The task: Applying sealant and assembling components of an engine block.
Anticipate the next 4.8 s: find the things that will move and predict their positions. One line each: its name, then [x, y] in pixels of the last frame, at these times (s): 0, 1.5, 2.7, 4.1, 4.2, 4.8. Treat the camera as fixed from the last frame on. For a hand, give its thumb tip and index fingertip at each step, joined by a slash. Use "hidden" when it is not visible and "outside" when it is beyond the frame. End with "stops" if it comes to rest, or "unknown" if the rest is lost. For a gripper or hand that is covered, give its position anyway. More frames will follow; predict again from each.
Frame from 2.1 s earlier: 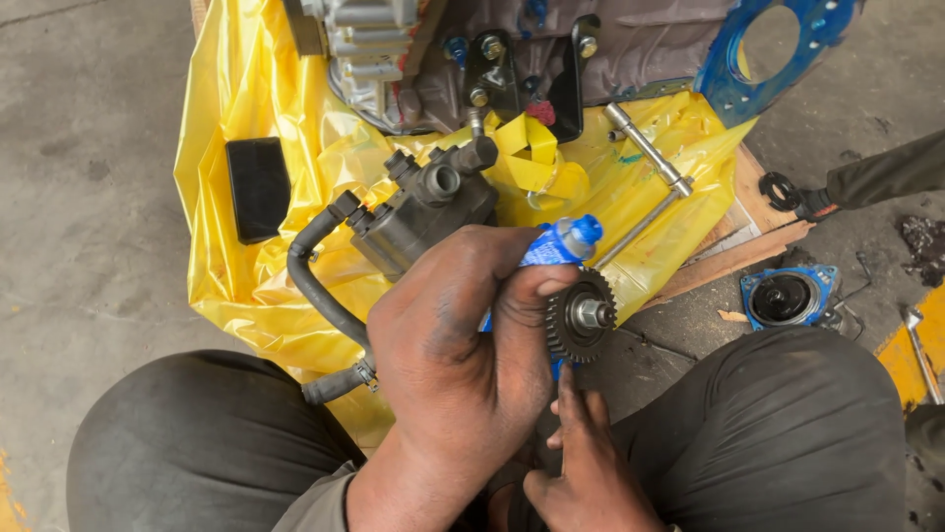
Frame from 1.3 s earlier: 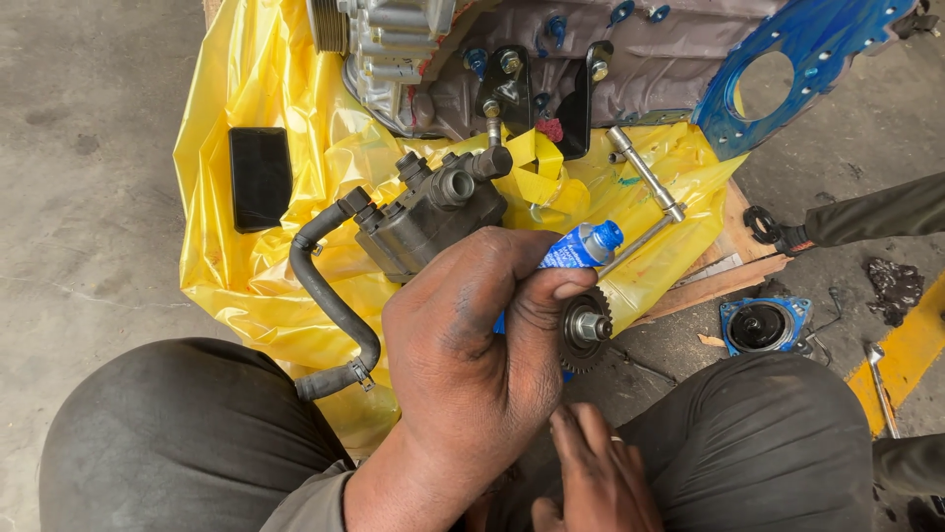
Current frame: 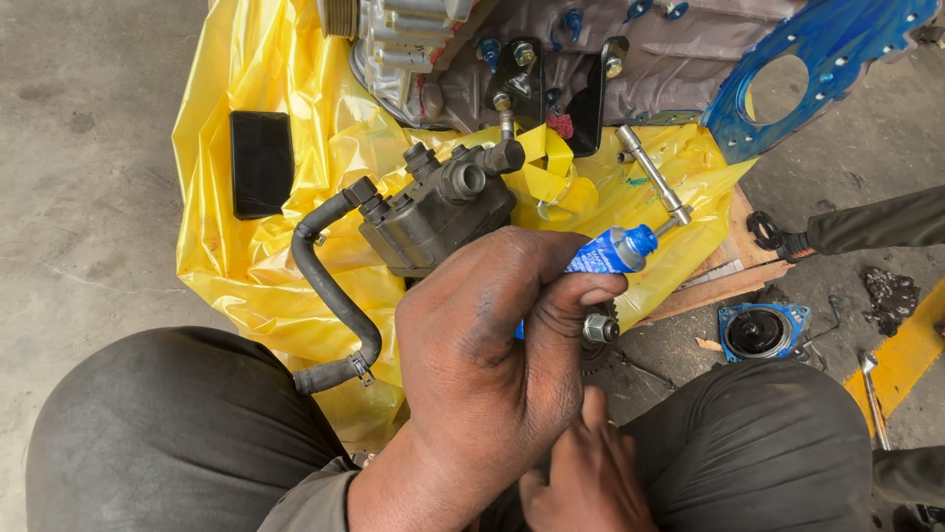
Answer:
blue sealant tube: [604, 254] [579, 246] [652, 318] [615, 257] [628, 258] [664, 294]
left hand: [610, 270]/[582, 264] [587, 262]/[561, 259] [610, 338]/[628, 330] [606, 298]/[619, 289] [613, 291]/[620, 258] [636, 293]/[620, 310]
right hand: [538, 483]/[552, 388] [569, 490]/[567, 395] [687, 424]/[721, 299] [706, 396]/[747, 287] [709, 397]/[747, 287] [698, 392]/[741, 275]

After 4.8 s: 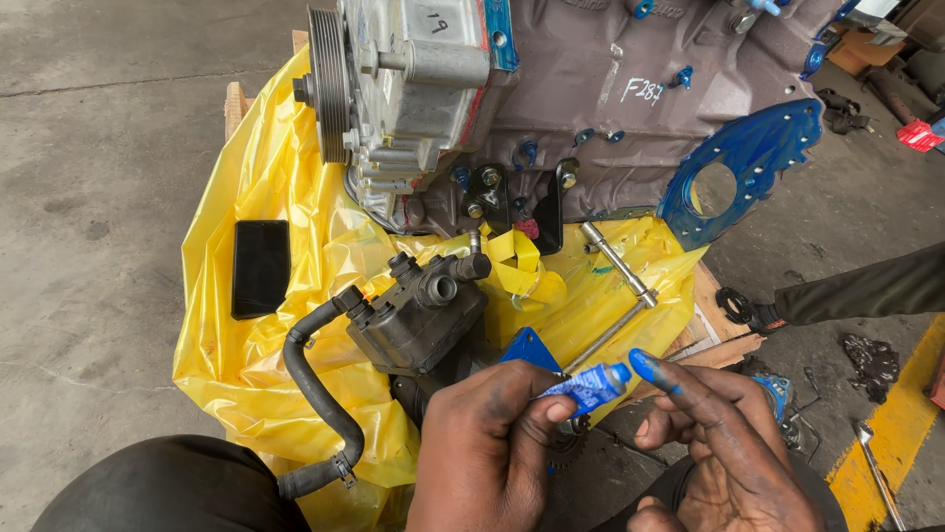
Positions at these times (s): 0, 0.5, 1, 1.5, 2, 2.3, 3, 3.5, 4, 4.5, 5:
blue sealant tube: [586, 390] [558, 393] [576, 408] [565, 409] [579, 406] [566, 420] [583, 438] [447, 347] [438, 347] [444, 348] [447, 347]
left hand: [561, 390]/[553, 405] [549, 392]/[564, 400] [577, 416]/[561, 413] [562, 417]/[553, 412] [594, 423]/[579, 384] [592, 444]/[560, 399] [604, 466]/[557, 439] [461, 343]/[469, 358] [452, 341]/[460, 357] [461, 343]/[464, 357] [462, 343]/[468, 361]
right hand: [632, 479]/[662, 367] [634, 483]/[662, 368] [606, 494]/[632, 376] [608, 493]/[628, 384] [667, 450]/[643, 389] [630, 463]/[623, 396] [633, 464]/[616, 417] outside/[561, 509] outside/[524, 467] outside/[518, 457] outside/[539, 465]

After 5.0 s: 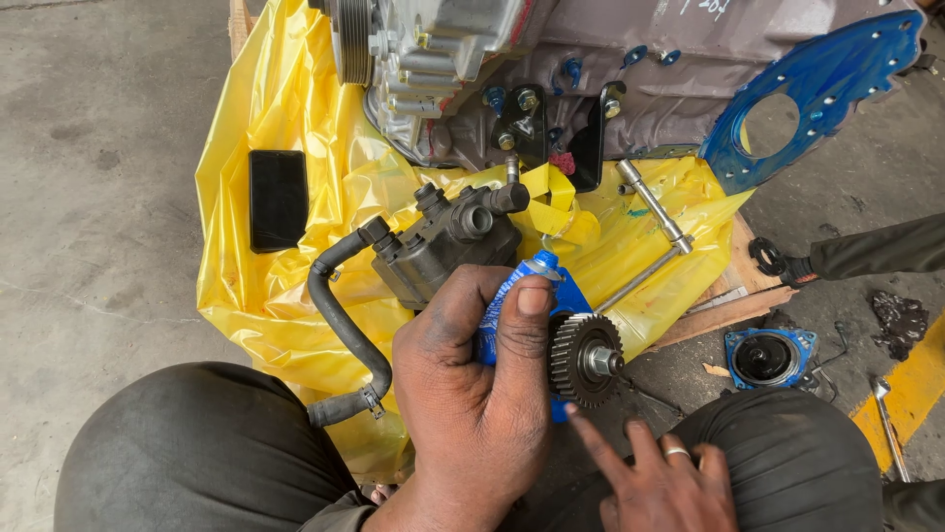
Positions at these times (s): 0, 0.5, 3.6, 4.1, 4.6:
blue sealant tube: [514, 288] [506, 282] [489, 276] [497, 276] [507, 284]
left hand: [535, 283]/[534, 304] [529, 277]/[529, 296] [509, 275]/[520, 298] [514, 274]/[521, 295] [519, 284]/[526, 305]
right hand: [622, 507]/[571, 412] [550, 515]/[561, 415] unknown

